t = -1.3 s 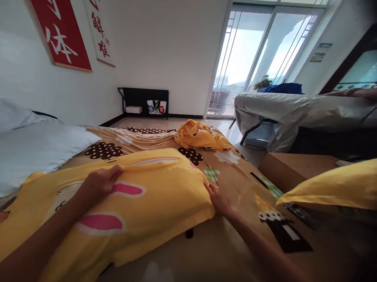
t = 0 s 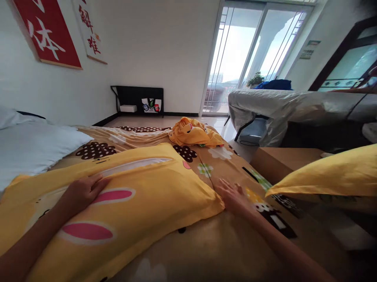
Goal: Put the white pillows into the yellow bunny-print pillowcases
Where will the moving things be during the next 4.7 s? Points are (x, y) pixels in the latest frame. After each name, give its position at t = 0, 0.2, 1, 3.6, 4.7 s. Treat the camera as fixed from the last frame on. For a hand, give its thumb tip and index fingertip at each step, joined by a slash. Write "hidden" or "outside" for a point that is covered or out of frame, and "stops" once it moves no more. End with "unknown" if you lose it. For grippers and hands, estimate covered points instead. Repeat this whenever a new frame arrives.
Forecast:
pillow in yellow bunny-print pillowcase: (109, 205) (109, 204) (109, 205) (110, 208) (141, 187)
left hand: (108, 180)/(102, 187) (108, 179)/(103, 187) (101, 173)/(92, 165) (122, 166)/(119, 161) (138, 165)/(133, 172)
right hand: (219, 193)/(212, 185) (208, 167)/(207, 155) (186, 144)/(183, 140) (195, 157)/(194, 159) (227, 193)/(225, 192)

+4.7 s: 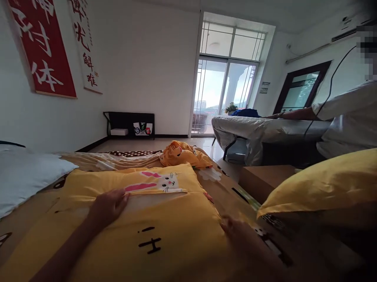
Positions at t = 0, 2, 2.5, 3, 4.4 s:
pillow in yellow bunny-print pillowcase: (130, 223) (117, 213) (130, 213) (126, 215) (133, 220)
right hand: (221, 221)/(219, 220) (224, 143)/(222, 151) (231, 144)/(232, 154) (212, 155)/(210, 163) (166, 200)/(167, 188)

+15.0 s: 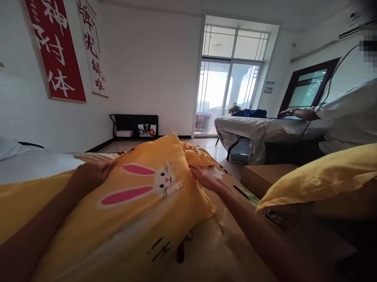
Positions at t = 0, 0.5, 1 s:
pillow in yellow bunny-print pillowcase: (121, 211) (122, 200) (122, 203)
right hand: (188, 169)/(188, 168) (198, 183)/(197, 195) (194, 195)/(195, 201)

